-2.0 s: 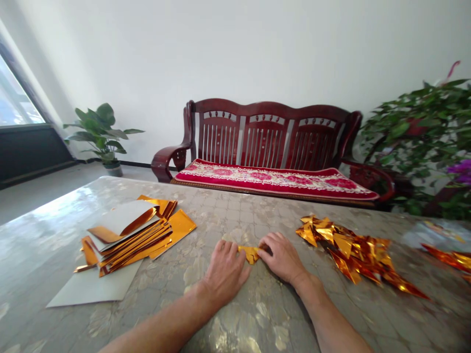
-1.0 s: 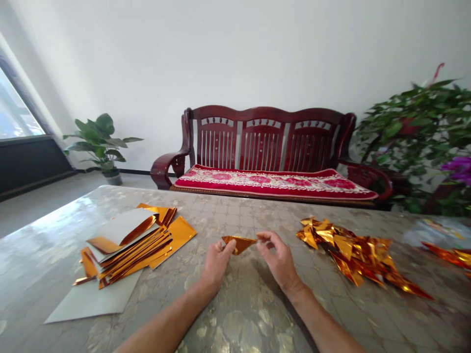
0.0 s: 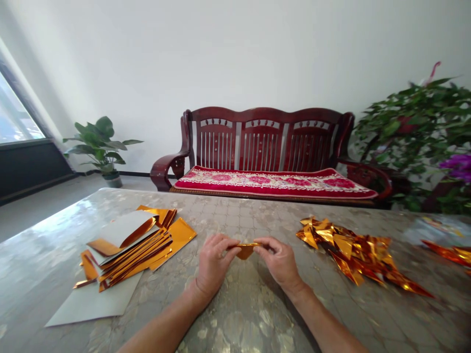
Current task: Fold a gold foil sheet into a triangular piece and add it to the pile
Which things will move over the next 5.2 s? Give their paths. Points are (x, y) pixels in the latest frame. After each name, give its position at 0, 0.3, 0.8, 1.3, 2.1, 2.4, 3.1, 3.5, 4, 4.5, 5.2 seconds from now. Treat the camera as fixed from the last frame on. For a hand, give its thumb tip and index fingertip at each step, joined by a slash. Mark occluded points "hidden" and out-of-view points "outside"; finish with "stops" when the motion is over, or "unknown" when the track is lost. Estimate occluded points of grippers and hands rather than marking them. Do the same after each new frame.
folded gold foil piece: (245, 250) (244, 246) (246, 250) (246, 255) (247, 261) (245, 262) (249, 259) (251, 260) (243, 261) (241, 264) (239, 263)
left hand: (239, 246)/(240, 244) (237, 245)/(240, 249) (241, 247)/(245, 241) (243, 247)/(248, 239) (242, 248)/(247, 248) (240, 248)/(246, 250) (248, 254)/(250, 251) (248, 254)/(249, 254) (241, 252)/(238, 264) (245, 258)/(241, 259) (242, 250)/(244, 256)
right hand: (256, 246)/(254, 243) (257, 243)/(261, 239) (253, 243)/(251, 246) (251, 244)/(247, 246) (251, 248)/(248, 251) (249, 248)/(254, 241) (253, 245)/(253, 249) (255, 243)/(256, 247) (252, 246)/(250, 243) (250, 252)/(249, 259) (251, 244)/(250, 252)

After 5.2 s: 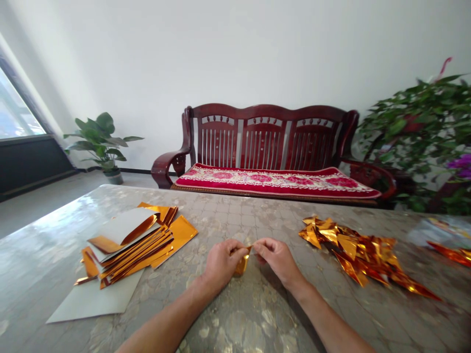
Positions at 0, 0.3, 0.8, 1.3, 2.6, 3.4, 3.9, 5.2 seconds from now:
folded gold foil piece: (241, 263) (243, 266) (242, 268) (244, 268) (250, 242) (242, 241) stops
left hand: (244, 249)/(246, 255) (246, 250)/(249, 255) (254, 247)/(249, 257) (255, 247)/(250, 259) (241, 247)/(244, 235) (245, 242)/(243, 230) (240, 242)/(243, 244) (231, 235)/(231, 238)
right hand: (254, 243)/(252, 251) (251, 248)/(255, 256) (256, 242)/(251, 247) (251, 245)/(252, 248) (267, 235)/(267, 239) (262, 245)/(260, 247) (261, 248)/(259, 250) (259, 242)/(258, 246)

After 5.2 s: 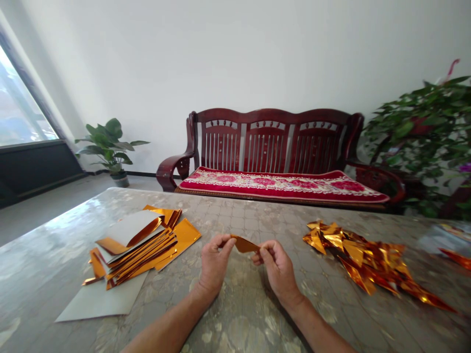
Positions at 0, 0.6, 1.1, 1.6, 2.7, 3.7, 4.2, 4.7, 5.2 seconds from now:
folded gold foil piece: (245, 245) (246, 246) (247, 247) (248, 250) (248, 252) (249, 252) (249, 253) (246, 252) (248, 256)
left hand: (233, 239)/(234, 242) (234, 239)/(236, 239) (234, 240)/(230, 247) (238, 244)/(238, 241) (233, 247)/(242, 248) (243, 254)/(242, 246) (239, 250)/(242, 249) (238, 249)/(236, 234) (239, 252)/(236, 253)

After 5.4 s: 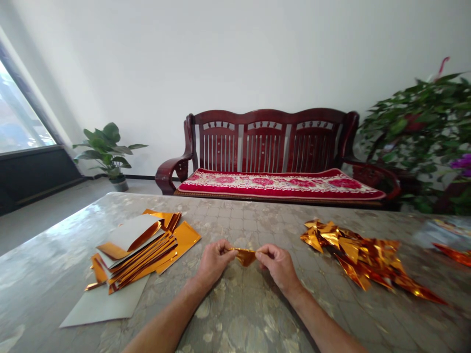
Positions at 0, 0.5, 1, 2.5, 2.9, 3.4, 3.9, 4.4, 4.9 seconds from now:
folded gold foil piece: (246, 256) (247, 255) (247, 256) (237, 257) (248, 256) (247, 266) (248, 268) stops
left hand: (236, 251)/(232, 256) (240, 249)/(241, 243) (238, 254)/(242, 249) (239, 250)/(238, 248) (242, 249)/(244, 248) (243, 251)/(243, 256) stops
right hand: (257, 252)/(258, 259) (257, 248)/(260, 255) (257, 249)/(260, 255) (244, 256)/(240, 256) (250, 253)/(249, 255) (249, 255)/(249, 260) (250, 252)/(247, 252) (252, 251)/(249, 257) (253, 251)/(252, 259)

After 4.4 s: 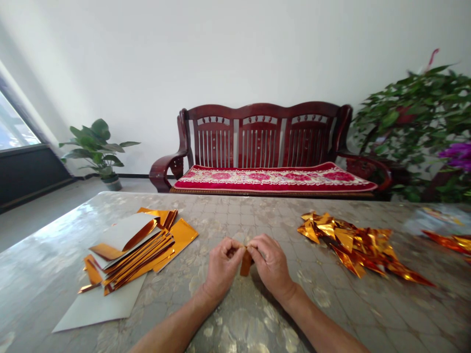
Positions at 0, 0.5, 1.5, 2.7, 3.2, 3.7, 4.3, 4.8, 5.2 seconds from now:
folded gold foil piece: (246, 262) (246, 264) (242, 266) (238, 245) (249, 245) (248, 243) (249, 252) (248, 258) (250, 260)
left hand: (243, 248)/(243, 254) (244, 247)/(243, 252) (240, 241)/(239, 249) (234, 235)/(231, 242) (245, 246)/(246, 249) (244, 243)/(242, 249) (245, 246)/(246, 252) (247, 247)/(245, 252) (248, 248)/(246, 255)
right hand: (250, 245)/(248, 251) (251, 245)/(251, 253) (248, 245)/(252, 258) (248, 249)/(244, 250) (253, 237)/(252, 239) (261, 231)/(252, 233) (251, 238)/(247, 242) (252, 238)/(250, 248) (253, 240)/(253, 246)

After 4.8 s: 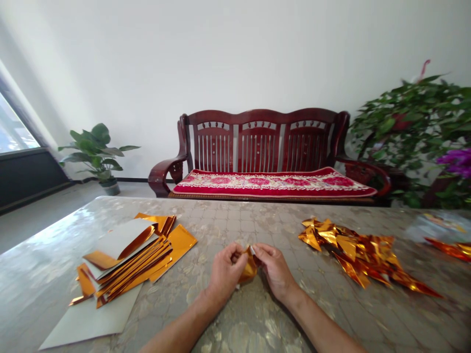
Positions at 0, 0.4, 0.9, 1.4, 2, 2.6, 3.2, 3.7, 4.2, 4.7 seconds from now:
folded gold foil piece: (248, 267) (250, 270) (250, 270) (248, 268) (246, 270) (247, 265) (244, 255) (251, 251) (250, 252) (244, 256)
left hand: (247, 255)/(245, 260) (249, 256)/(246, 263) (246, 258)/(244, 265) (248, 258)/(248, 263) (244, 254)/(244, 260) (244, 254)/(246, 258) (238, 242)/(246, 254) (241, 252)/(245, 239) (242, 250)/(241, 249) (236, 248)/(230, 249)
right hand: (252, 246)/(251, 256) (253, 248)/(253, 255) (251, 252)/(251, 256) (250, 251)/(252, 255) (248, 253)/(247, 255) (249, 253)/(250, 254) (253, 247)/(256, 248) (258, 244)/(260, 245) (258, 245)/(261, 245) (254, 253)/(257, 249)

